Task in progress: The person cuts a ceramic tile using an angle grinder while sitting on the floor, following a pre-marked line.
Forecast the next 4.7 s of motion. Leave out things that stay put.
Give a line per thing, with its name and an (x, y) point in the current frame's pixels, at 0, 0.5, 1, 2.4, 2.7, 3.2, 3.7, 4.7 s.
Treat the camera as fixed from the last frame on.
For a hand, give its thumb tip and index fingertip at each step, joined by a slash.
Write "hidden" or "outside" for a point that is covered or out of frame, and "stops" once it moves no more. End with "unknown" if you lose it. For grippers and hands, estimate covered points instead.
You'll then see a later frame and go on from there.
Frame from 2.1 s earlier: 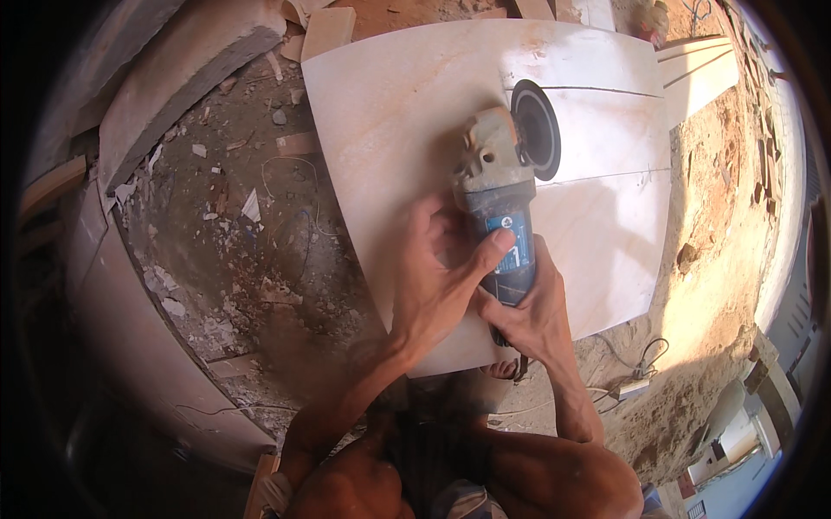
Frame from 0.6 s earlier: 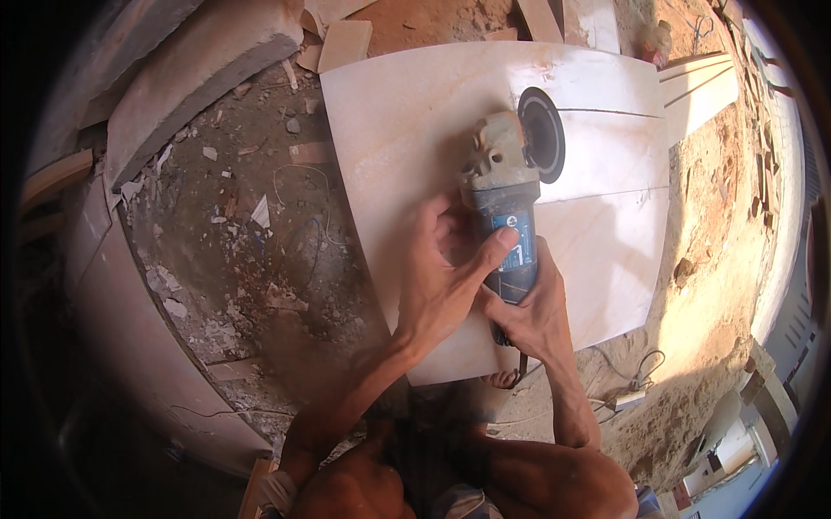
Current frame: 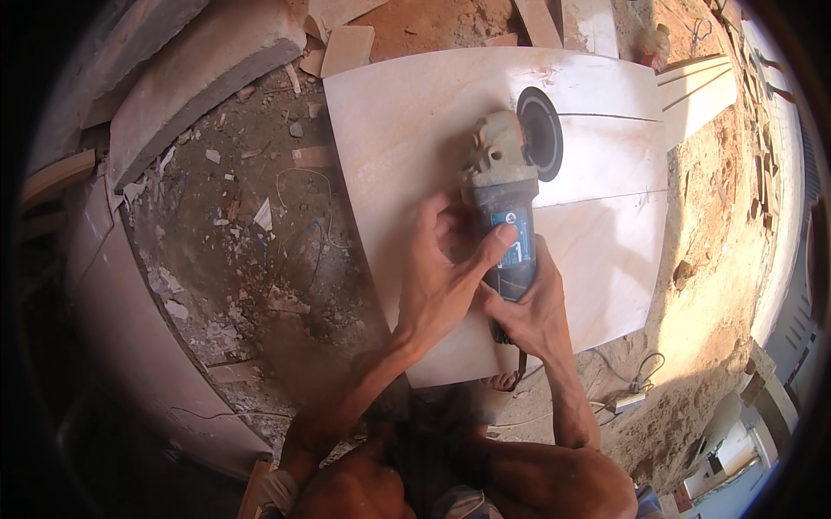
blue and grey angle grinder: (503, 196) (502, 192) (503, 206) (506, 225) (504, 223) stops
left hand: (514, 231)/(470, 194) (513, 227)/(470, 194) (512, 243)/(464, 204) (513, 261)/(470, 221) (512, 259)/(468, 221) stops
right hand: (475, 283)/(504, 248) (477, 281)/(505, 246) (478, 294)/(506, 258) (484, 309)/(508, 274) stops

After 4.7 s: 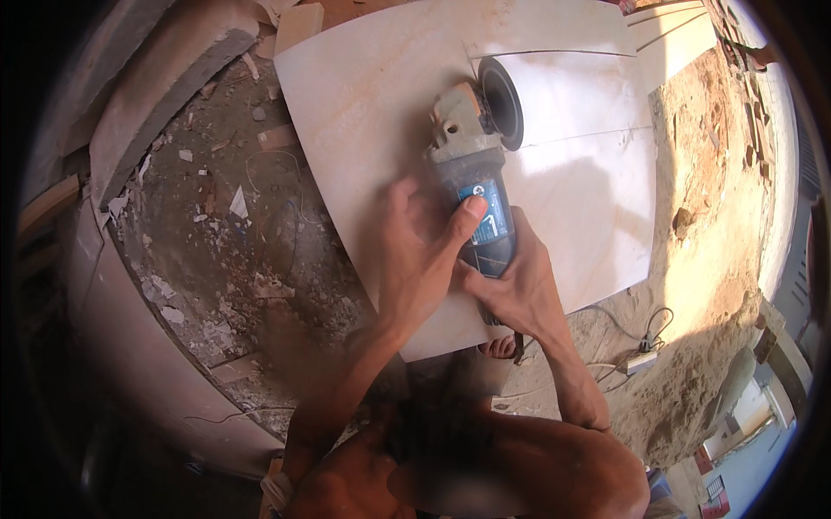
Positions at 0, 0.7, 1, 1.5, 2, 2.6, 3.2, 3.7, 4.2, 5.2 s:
blue and grey angle grinder: (470, 166) (469, 167) (470, 164) (469, 162) (466, 158) (465, 154) (466, 151) (463, 150) stops
left hand: (480, 200)/(439, 178) (483, 199)/(432, 176) (482, 199)/(429, 177) (482, 195)/(431, 174) (480, 192)/(429, 171) (480, 189)/(427, 172) (477, 186)/(426, 169) (477, 185)/(428, 167) stops
right hand: (460, 264)/(486, 224) (461, 264)/(487, 224) (461, 263)/(487, 223) (461, 261)/(487, 221) (461, 258)/(486, 217) (460, 256)/(484, 217) (460, 253)/(485, 215) (459, 252)/(483, 214) (458, 250)/(483, 212) (457, 249)/(481, 207)

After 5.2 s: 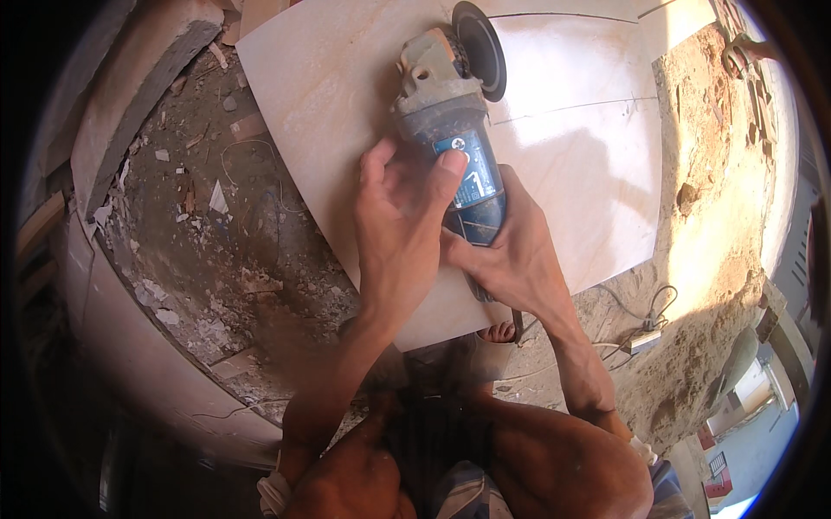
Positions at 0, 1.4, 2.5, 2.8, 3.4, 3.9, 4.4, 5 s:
blue and grey angle grinder: (443, 118) (444, 130) (448, 138) (447, 141) (450, 144) stops
left hand: (460, 156)/(406, 143) (464, 165)/(402, 147) (468, 174)/(407, 153) (467, 176)/(406, 155) (470, 182)/(410, 155) (468, 181)/(418, 162) stops
right hand: (444, 234)/(470, 186) (450, 245)/(469, 194) (453, 253)/(472, 202) (452, 256)/(470, 204) (453, 256)/(478, 214) stops

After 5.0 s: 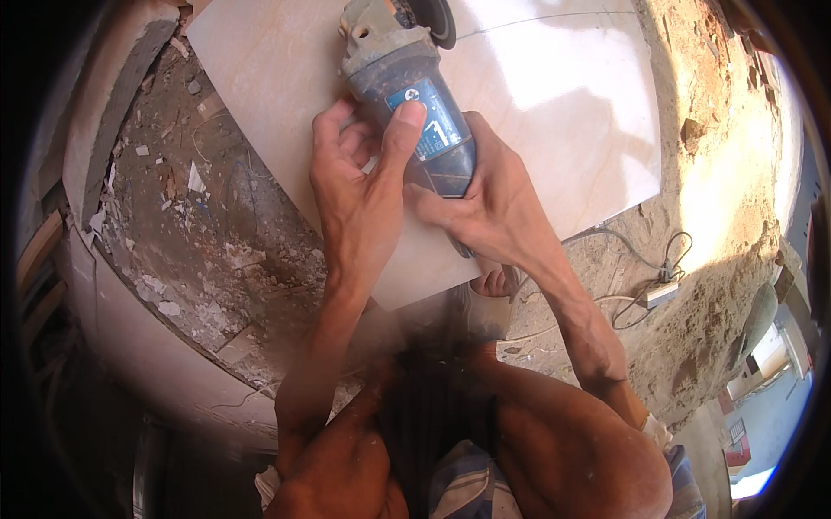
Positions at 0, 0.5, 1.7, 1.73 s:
blue and grey angle grinder: (399, 75) (397, 77) (472, 68) (492, 62)
left hand: (414, 104)/(371, 100) (416, 108)/(361, 97) (325, 202)/(277, 195) (333, 214)/(292, 204)
right hand: (417, 194)/(445, 147) (414, 194)/(445, 145) (459, 210)/(495, 139) (474, 205)/(511, 135)

